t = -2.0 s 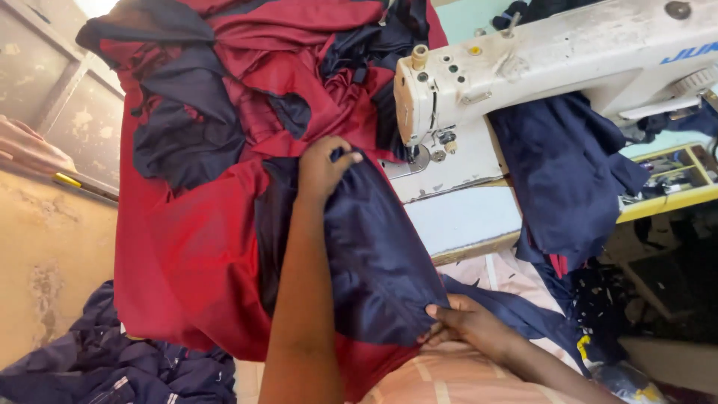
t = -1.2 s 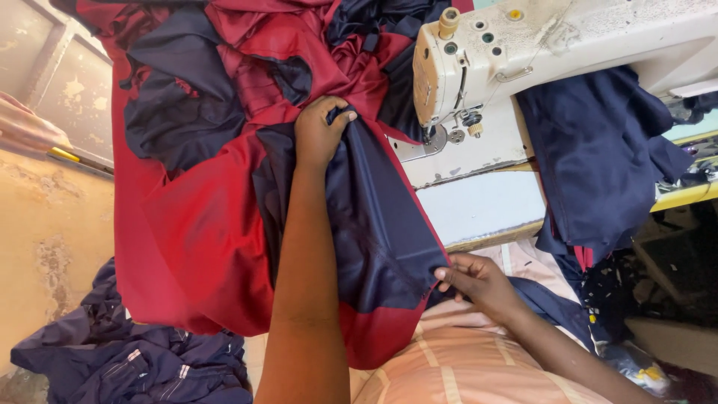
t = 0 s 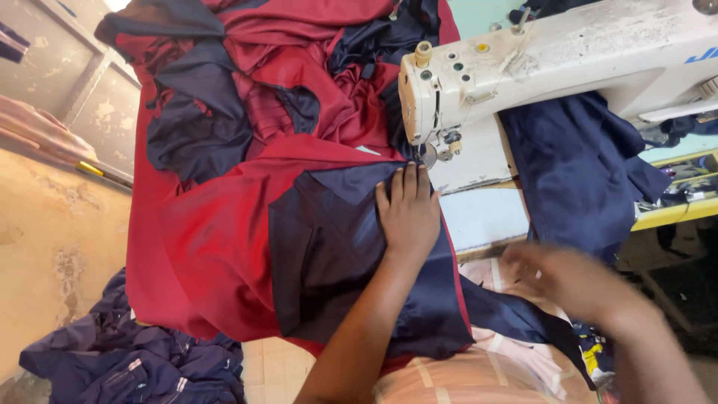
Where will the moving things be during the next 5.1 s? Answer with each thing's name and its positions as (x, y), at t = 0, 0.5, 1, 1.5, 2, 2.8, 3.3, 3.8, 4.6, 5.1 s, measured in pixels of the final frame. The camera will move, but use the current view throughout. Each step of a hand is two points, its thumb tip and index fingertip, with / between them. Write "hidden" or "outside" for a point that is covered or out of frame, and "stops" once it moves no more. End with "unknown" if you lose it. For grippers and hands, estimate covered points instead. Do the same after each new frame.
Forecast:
red garment panel with navy section: (289, 247) (289, 217) (288, 206) (292, 207) (290, 202) (288, 183) (272, 201) (333, 235) (273, 238) (273, 238)
navy fabric piece: (572, 174) (572, 174) (572, 174) (572, 174) (572, 174) (572, 174) (572, 174) (572, 174) (591, 200) (418, 312)
left hand: (434, 189)/(421, 164) (437, 172)/(428, 144) (448, 238)/(430, 197) (432, 227)/(429, 198) (434, 215)/(420, 177) (425, 182)/(402, 137) (397, 153)/(367, 109) (365, 190)/(341, 178) (536, 322)/(553, 242) (393, 265)/(376, 262)
right hand: (513, 268)/(504, 263) (637, 136)/(641, 111) (611, 152)/(624, 116) (452, 268)/(438, 248) (551, 184)/(539, 167) (635, 147)/(637, 123) (376, 265)/(367, 242) (497, 267)/(491, 265) (575, 306)/(576, 315) (416, 370)/(406, 327)

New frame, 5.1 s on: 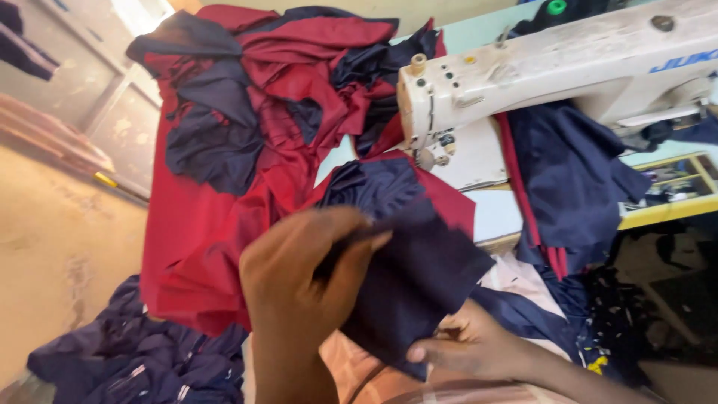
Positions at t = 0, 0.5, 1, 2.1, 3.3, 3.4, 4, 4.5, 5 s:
red garment panel with navy section: (280, 219) (280, 219) (284, 206) (272, 217) (260, 264) (272, 267) (284, 265) (287, 247) (291, 232)
navy fabric piece: (409, 281) (411, 249) (401, 244) (377, 225) (345, 227) (356, 232) (373, 233) (372, 213) (357, 172)
left hand: (385, 228)/(371, 227) (418, 201)/(410, 198) (450, 220)/(442, 185) (425, 192)/(423, 164) (417, 284)/(413, 279) (413, 308)/(418, 306) (437, 326)/(439, 326) (437, 287)/(437, 263) (435, 233)/(419, 197)
right hand: (411, 348)/(403, 311) (459, 275)/(460, 295) (472, 262)/(465, 270) (572, 160)/(568, 142) (398, 317)/(393, 295) (424, 315)/(419, 296) (439, 328)/(426, 322) (434, 313)/(435, 329) (436, 259)/(429, 279)

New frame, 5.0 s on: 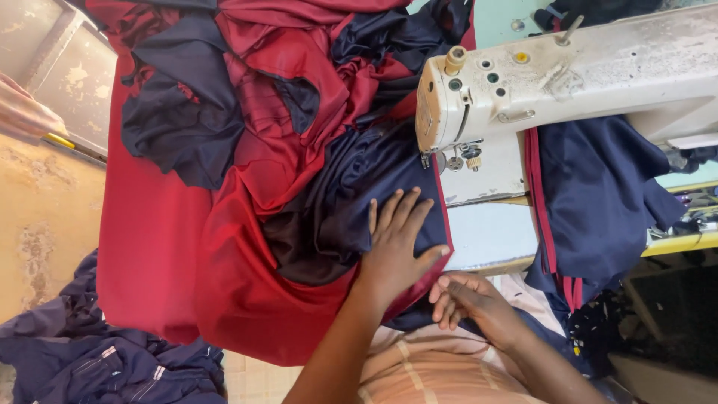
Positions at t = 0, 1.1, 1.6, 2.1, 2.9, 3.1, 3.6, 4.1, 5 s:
red garment panel with navy section: (280, 252) (284, 209) (282, 118) (360, 73) (393, 70) stops
navy fabric piece: (370, 196) (331, 137) (230, 125) (230, 125) hidden hidden hidden hidden hidden
red fabric panel: (146, 247) (146, 247) (146, 247) (164, 245) (125, 298) (168, 320) (426, 332) (290, 137) (266, 192)
left hand: (446, 249)/(431, 204) (426, 185)/(425, 120) (300, 167)/(309, 163) (234, 233)/(211, 234) (264, 227)/(275, 231) (329, 249)/(338, 247) (427, 345)/(393, 302) outside (392, 207)/(384, 174)
right hand: (444, 277)/(434, 296) (566, 188)/(562, 181) (300, 129)/(291, 127) (341, 105)/(344, 80) (344, 308)/(341, 244) (334, 303)/(330, 304) (677, 269)/(663, 245) unknown

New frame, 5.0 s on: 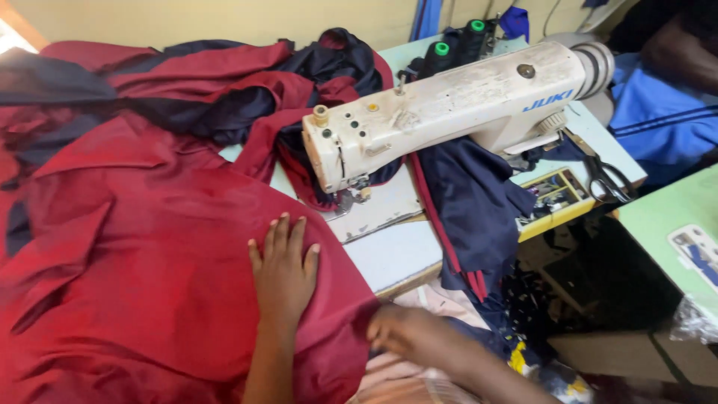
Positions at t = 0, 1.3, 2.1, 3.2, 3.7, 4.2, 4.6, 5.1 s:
red fabric panel: (179, 258) (170, 287) (170, 287) (170, 287) (170, 287) (117, 284) (115, 284) (104, 295)
navy fabric piece: (477, 202) (407, 275) (399, 334) (274, 386) (212, 352) (223, 322) (210, 340) (185, 344)
left hand: (314, 247)/(300, 219) (404, 323)/(411, 309) (345, 326)/(350, 313) (203, 386)/(191, 383) (276, 203)/(284, 195) (275, 255)/(262, 257) (259, 250)/(254, 247) (250, 234)/(250, 238)
right hand: (375, 346)/(373, 338) (401, 273)/(393, 267) (426, 239)/(435, 231) (397, 254)/(401, 253) (340, 383)/(325, 374) (346, 356)/(349, 350) (266, 234)/(272, 227) (295, 365)/(301, 361)

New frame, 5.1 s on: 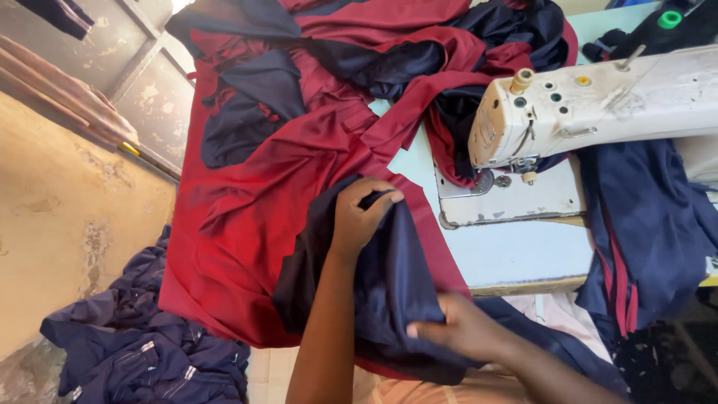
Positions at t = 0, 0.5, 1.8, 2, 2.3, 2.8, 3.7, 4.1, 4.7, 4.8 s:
red fabric panel: (275, 213) (279, 206) (289, 222) (290, 219) (294, 217) (296, 212) (300, 214) (297, 225) (297, 224) (297, 231)
navy fabric piece: (370, 281) (381, 250) (394, 277) (395, 274) (398, 266) (404, 259) (410, 256) (403, 234) (404, 202) (400, 204)
left hand: (398, 194)/(396, 197) (409, 144)/(400, 141) (467, 197)/(450, 183) (471, 214)/(462, 201) (496, 222)/(483, 190) (500, 210)/(486, 179) (502, 274)/(494, 234) (489, 221)/(477, 195) (481, 231)/(480, 204) (486, 231)/(481, 207)
right hand: (408, 327)/(411, 325) (464, 321)/(470, 330) (490, 386)/(491, 391) (497, 385)/(503, 391) (592, 259)/(586, 252) (709, 189)/(715, 172) (558, 275)/(549, 258) (507, 306)/(497, 286) (498, 306)/(486, 279) (497, 304)/(484, 279)

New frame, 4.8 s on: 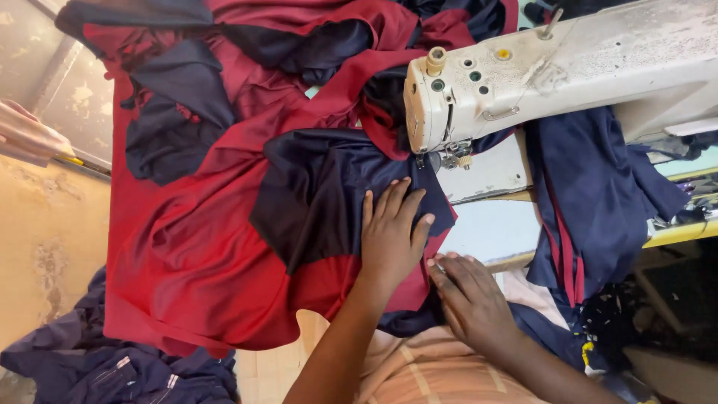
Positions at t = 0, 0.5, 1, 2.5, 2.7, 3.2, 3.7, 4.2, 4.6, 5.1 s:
red fabric panel: (224, 241) (226, 239) (225, 233) (270, 246) (252, 270) stops
navy fabric piece: (342, 196) (331, 185) (323, 184) (334, 256) stops
navy fabric piece with red stripes: (589, 196) (589, 196) (589, 196) (597, 210) (605, 215) (591, 247) (537, 276) (318, 302) (286, 310) (286, 310)
navy fabric piece with red stripes: hidden hidden hidden hidden hidden hidden hidden (439, 243) (466, 240) (447, 292)
left hand: (429, 217)/(423, 191) (424, 193)/(407, 161) (427, 193)/(397, 142) (401, 246)/(406, 220) (452, 279)/(471, 261) (541, 310)/(559, 278) (484, 264)/(476, 257) (234, 267)/(238, 271) (447, 292)/(441, 245) (384, 240)/(405, 232)
right hand: (445, 290)/(429, 266) (651, 153)/(667, 121) (641, 161)/(637, 142) (567, 293)/(573, 300) (598, 284)/(600, 323) (559, 301)/(560, 324) (579, 244)/(571, 247) (576, 222)/(573, 218) (510, 250)/(515, 253) (483, 243)/(489, 211)

